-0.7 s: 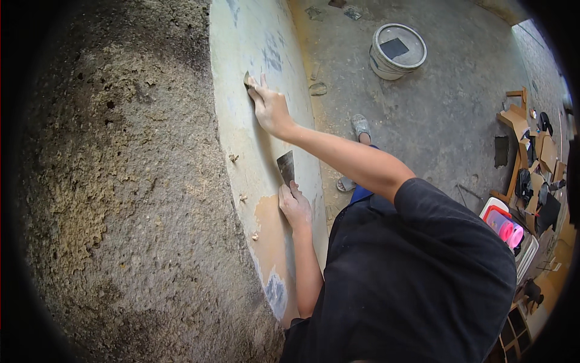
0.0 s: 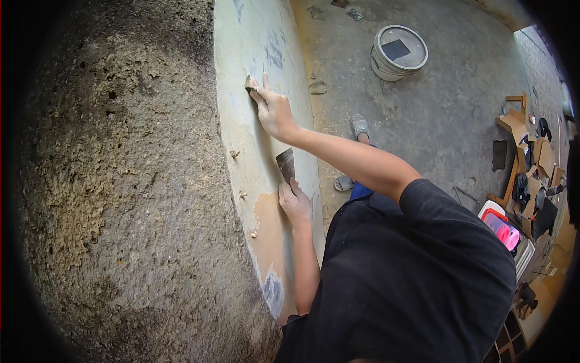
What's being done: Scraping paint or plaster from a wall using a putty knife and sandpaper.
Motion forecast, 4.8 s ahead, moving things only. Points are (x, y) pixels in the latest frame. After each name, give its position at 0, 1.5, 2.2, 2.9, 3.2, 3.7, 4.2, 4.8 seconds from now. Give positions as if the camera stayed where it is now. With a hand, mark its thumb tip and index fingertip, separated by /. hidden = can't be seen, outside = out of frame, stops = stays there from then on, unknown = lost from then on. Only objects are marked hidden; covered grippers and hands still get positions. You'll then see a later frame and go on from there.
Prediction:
metal putty knife: (287, 170) (299, 182) (304, 180) (309, 186) (310, 190) (311, 186) (309, 194) (313, 188)
folded piece of sandpaper: (250, 84) (241, 87) (253, 141) (264, 151) (260, 167) (260, 164) (257, 203) (281, 136)
left hand: (292, 178)/(294, 185) (302, 193)/(304, 199) (307, 204)/(306, 201) (314, 209)/(310, 201) (321, 208)/(316, 203) (320, 207)/(315, 201) (316, 207)/(312, 201) (316, 195)/(310, 194)
right hand: (254, 90)/(252, 81) (250, 107)/(245, 89) (263, 161)/(255, 137) (274, 169)/(266, 147) (272, 188)/(258, 169) (274, 184)/(261, 163) (273, 212)/(250, 202) (277, 129)/(280, 130)

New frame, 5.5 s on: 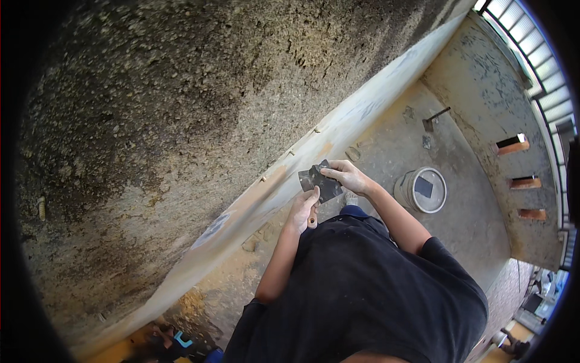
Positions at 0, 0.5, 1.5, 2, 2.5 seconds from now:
folded piece of sandpaper: (325, 181) (333, 183) (326, 167) (322, 153) (316, 143)
left hand: (316, 188)/(320, 198) (324, 188)/(333, 198) (318, 176)/(318, 177) (318, 168)/(318, 167) (318, 158)/(322, 160)
right hand: (323, 171)/(319, 174) (325, 169)/(322, 169) (329, 160)/(326, 159) (328, 143)/(326, 137) (322, 133)/(321, 128)

